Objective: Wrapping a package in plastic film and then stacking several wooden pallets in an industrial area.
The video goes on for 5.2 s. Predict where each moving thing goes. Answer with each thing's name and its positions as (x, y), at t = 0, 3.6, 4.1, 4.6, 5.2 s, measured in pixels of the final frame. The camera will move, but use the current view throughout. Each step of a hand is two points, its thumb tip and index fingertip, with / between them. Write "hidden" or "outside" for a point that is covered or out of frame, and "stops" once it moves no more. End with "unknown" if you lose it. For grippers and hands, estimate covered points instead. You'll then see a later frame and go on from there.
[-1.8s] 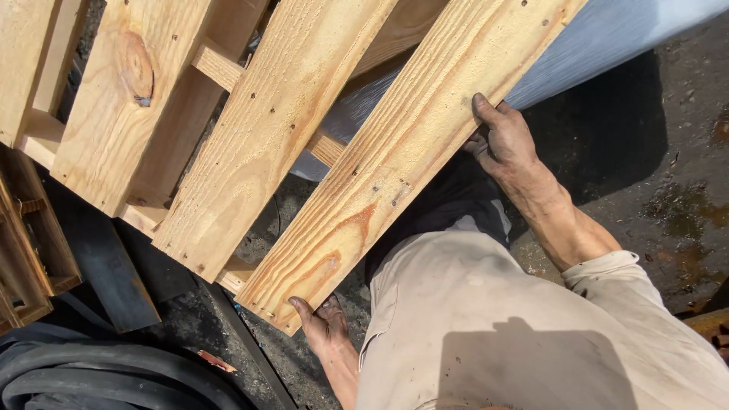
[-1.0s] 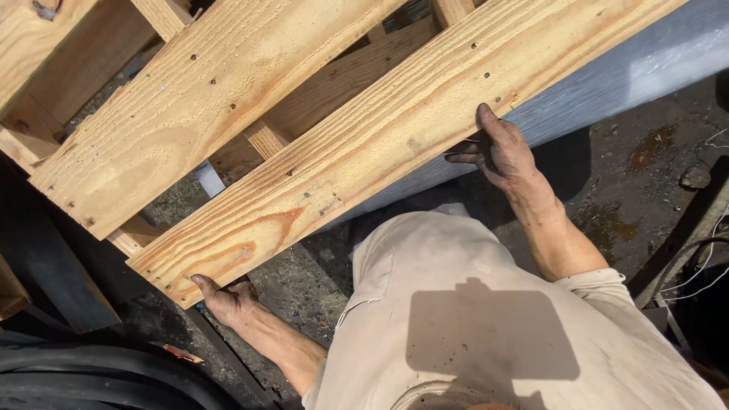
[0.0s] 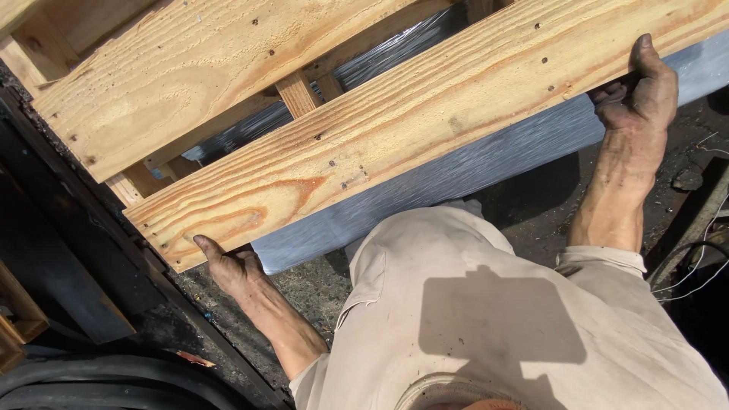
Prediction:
wooden pallet: (273, 57) (322, 42) (303, 67) (375, 43) (375, 43)
left hand: (194, 244)/(204, 229) (191, 222)/(174, 225) (194, 230)/(177, 233) (266, 300)/(251, 289) (292, 342)/(296, 338)

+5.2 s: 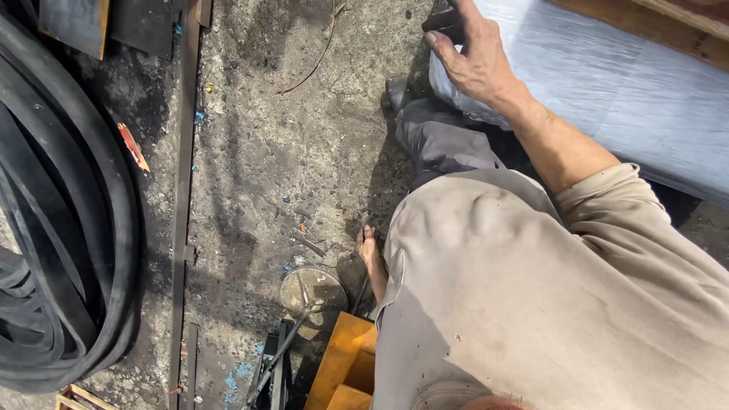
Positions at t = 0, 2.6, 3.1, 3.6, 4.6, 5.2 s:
wooden pallet: (700, 11) outside outside outside outside hidden
left hand: (367, 224)/(366, 224) outside outside outside outside unknown
right hand: (434, 38)/outside (625, 36)/(616, 66) outside/(656, 9) (580, 107)/(561, 145) outside outside

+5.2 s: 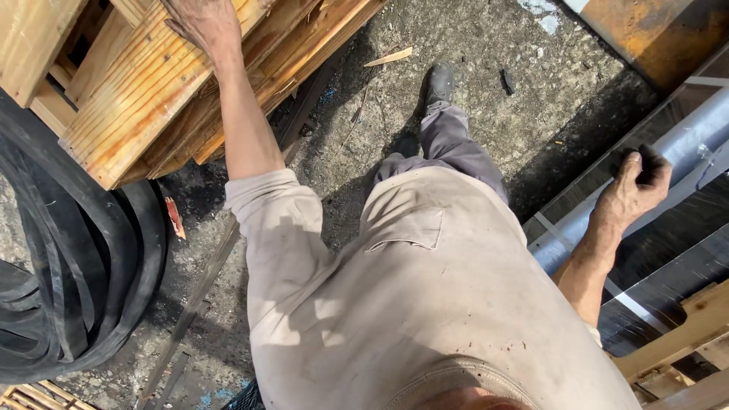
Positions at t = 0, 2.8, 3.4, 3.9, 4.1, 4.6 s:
wooden pallet with orange-stained board: (97, 57) (97, 57) outside outside outside (240, 42)

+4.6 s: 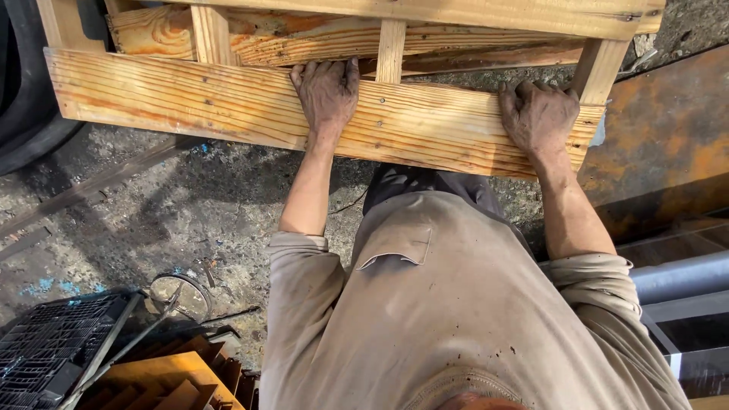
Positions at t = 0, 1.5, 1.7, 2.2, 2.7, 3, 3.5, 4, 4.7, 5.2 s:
wooden pallet with orange-stained board: (342, 40) (415, 70) (404, 61) (360, 66) (352, 45) (352, 38) (353, 26) (349, 23) (348, 19) (354, 23)
left hand: (353, 59)/(346, 71) (381, 216)/(365, 203) (367, 226)/(356, 199) (302, 201)/(292, 185) (300, 197)/(292, 183) (299, 193)/(290, 181) (297, 190)/(289, 179) stops
right hand: (510, 86)/(523, 102) (486, 219)/(494, 236) (492, 214)/(499, 227) (489, 218)/(499, 221) (492, 215)/(500, 217) stops

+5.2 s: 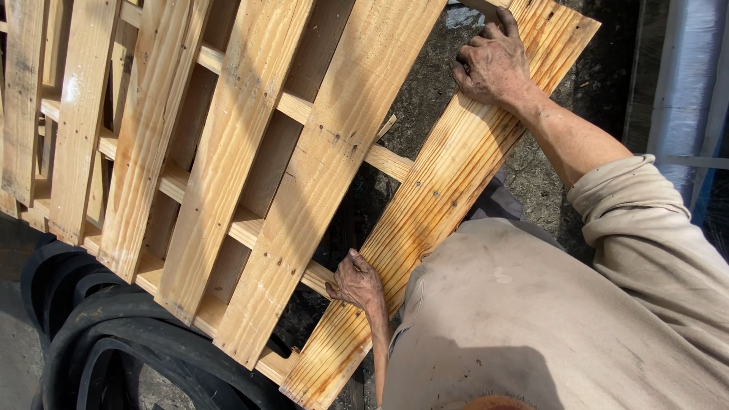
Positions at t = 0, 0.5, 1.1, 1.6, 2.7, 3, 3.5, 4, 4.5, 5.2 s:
wooden pallet with orange-stained board: (233, 142) (229, 142) (228, 144) (230, 144) (226, 162) (220, 158) (229, 141) (228, 139) (232, 138) (241, 123)

